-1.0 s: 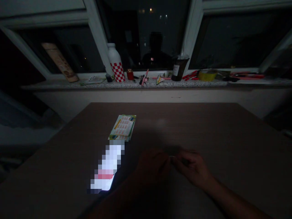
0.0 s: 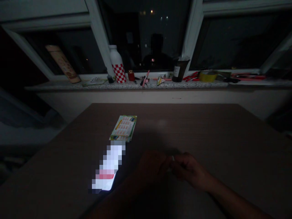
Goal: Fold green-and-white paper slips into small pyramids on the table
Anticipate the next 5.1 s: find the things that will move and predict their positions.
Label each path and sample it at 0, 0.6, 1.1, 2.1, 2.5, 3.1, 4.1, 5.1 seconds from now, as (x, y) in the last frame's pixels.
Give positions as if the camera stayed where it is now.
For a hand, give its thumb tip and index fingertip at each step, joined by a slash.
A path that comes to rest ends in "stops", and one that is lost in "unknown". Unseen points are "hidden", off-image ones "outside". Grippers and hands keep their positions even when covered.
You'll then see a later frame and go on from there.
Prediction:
folded green-and-white paper slip: (172, 161) (169, 160) (168, 158) (168, 161) (168, 154) (169, 155) (172, 161) (180, 151)
left hand: (168, 160)/(164, 168) (166, 157)/(164, 166) (167, 153)/(163, 164) (168, 152)/(168, 166) (164, 151)/(164, 158) (166, 157)/(165, 162) (166, 158)/(168, 162) (168, 159)/(168, 161)
right hand: (170, 163)/(176, 176) (170, 161)/(175, 173) (170, 159)/(175, 171) (171, 165)/(173, 176) (172, 159)/(172, 167) (171, 157)/(170, 159) (175, 158)/(176, 162) (190, 143)/(189, 146)

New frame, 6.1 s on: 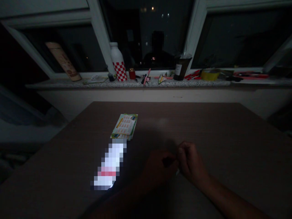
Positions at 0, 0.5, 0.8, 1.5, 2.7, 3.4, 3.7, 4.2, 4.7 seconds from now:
folded green-and-white paper slip: (178, 165) (172, 150) (173, 152) (172, 156) (171, 155) (173, 158) stops
left hand: (176, 162)/(177, 165) (169, 151)/(170, 154) (170, 152)/(170, 155) (171, 154)/(170, 158) (167, 154)/(169, 156) (171, 158)/(172, 163) (171, 157)/(172, 163) (172, 157)/(172, 161) (173, 160)/(174, 163)
right hand: (179, 150)/(179, 149) (173, 152)/(174, 157) (174, 152)/(176, 160) (174, 154)/(177, 163) (177, 158)/(174, 158) (176, 159)/(175, 162) (177, 158)/(176, 160) (179, 159)/(181, 162) (177, 161)/(177, 161)

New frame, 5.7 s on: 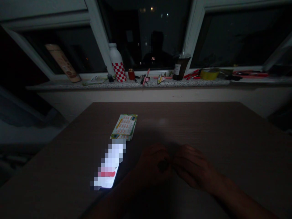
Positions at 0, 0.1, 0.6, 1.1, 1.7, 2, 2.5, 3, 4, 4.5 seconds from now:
folded green-and-white paper slip: hidden hidden (173, 156) (176, 158) (175, 157) (175, 157) (174, 157) (178, 153) stops
left hand: (169, 165)/(169, 164) (170, 166)/(169, 164) (162, 159)/(163, 153) (169, 160)/(170, 162) (168, 162)/(170, 164) (166, 161)/(168, 161) (162, 157)/(164, 155) (168, 156)/(168, 160) (173, 157)/(172, 165) (169, 154)/(168, 163)
right hand: (177, 168)/(172, 166) (176, 168)/(171, 166) (187, 159)/(184, 159) (176, 160)/(174, 161) (176, 164)/(171, 166) (176, 164)/(172, 164) (178, 159)/(177, 161) (173, 157)/(172, 162) (174, 155)/(175, 163) (174, 154)/(178, 165)

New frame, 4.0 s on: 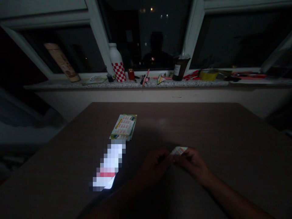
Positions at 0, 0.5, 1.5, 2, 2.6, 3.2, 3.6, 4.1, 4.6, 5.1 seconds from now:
folded green-and-white paper slip: (178, 151) (178, 152) (179, 149) (176, 149) (173, 147) (168, 150) (168, 150) (167, 147) (165, 148) (152, 133)
left hand: (173, 157)/(172, 166) (169, 155)/(168, 163) (170, 152)/(170, 165) (172, 158)/(173, 151) (170, 154)/(173, 151) (167, 153)/(171, 156) (167, 153)/(169, 157) (169, 153)/(169, 153) (168, 154)/(169, 156) (149, 138)/(148, 137)
right hand: (174, 156)/(175, 163) (174, 155)/(178, 165) (177, 150)/(180, 161) (173, 152)/(177, 160) (171, 154)/(171, 156) (172, 155)/(175, 161) (174, 156)/(177, 162) (173, 158)/(168, 152) (169, 159)/(162, 154) (154, 138)/(153, 140)

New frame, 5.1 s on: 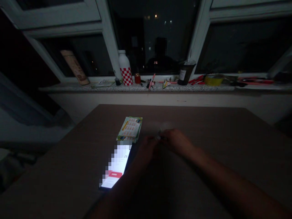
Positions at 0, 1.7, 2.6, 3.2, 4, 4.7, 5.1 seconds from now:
folded green-and-white paper slip: (159, 135) (148, 128) (152, 127) stops
flat green-and-white paper slip: (130, 128) (132, 125) (170, 132) (186, 154) (183, 153) stops
left hand: (157, 140)/(156, 139) (134, 128)/(133, 129) (174, 139)/(173, 141) (174, 141)/(167, 136) (178, 151)/(172, 145) stops
right hand: (162, 140)/(161, 142) (149, 132)/(148, 131) (172, 146)/(171, 125) (187, 149)/(184, 145) (188, 149)/(187, 146) (188, 149)/(189, 147) (188, 149)/(190, 147)

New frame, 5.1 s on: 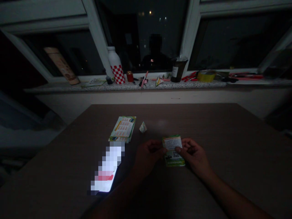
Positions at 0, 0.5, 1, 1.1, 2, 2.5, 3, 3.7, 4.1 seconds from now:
flat green-and-white paper slip: (173, 151) (174, 151) (174, 151) (174, 151) (173, 152) (173, 152) (168, 153) (164, 154) (164, 154)
left hand: (167, 150)/(163, 145) (166, 150)/(162, 145) (166, 150)/(162, 145) (166, 150)/(162, 145) (164, 148)/(154, 149) (164, 149)/(153, 151) (160, 149)/(149, 149) (154, 148)/(153, 149) (155, 149)/(155, 149)
right hand: (177, 148)/(179, 146) (176, 148)/(179, 146) (176, 148)/(180, 146) (176, 148)/(180, 146) (176, 150)/(177, 143) (175, 150)/(177, 140) (174, 150)/(178, 142) (172, 150)/(170, 141) (173, 152)/(170, 147)

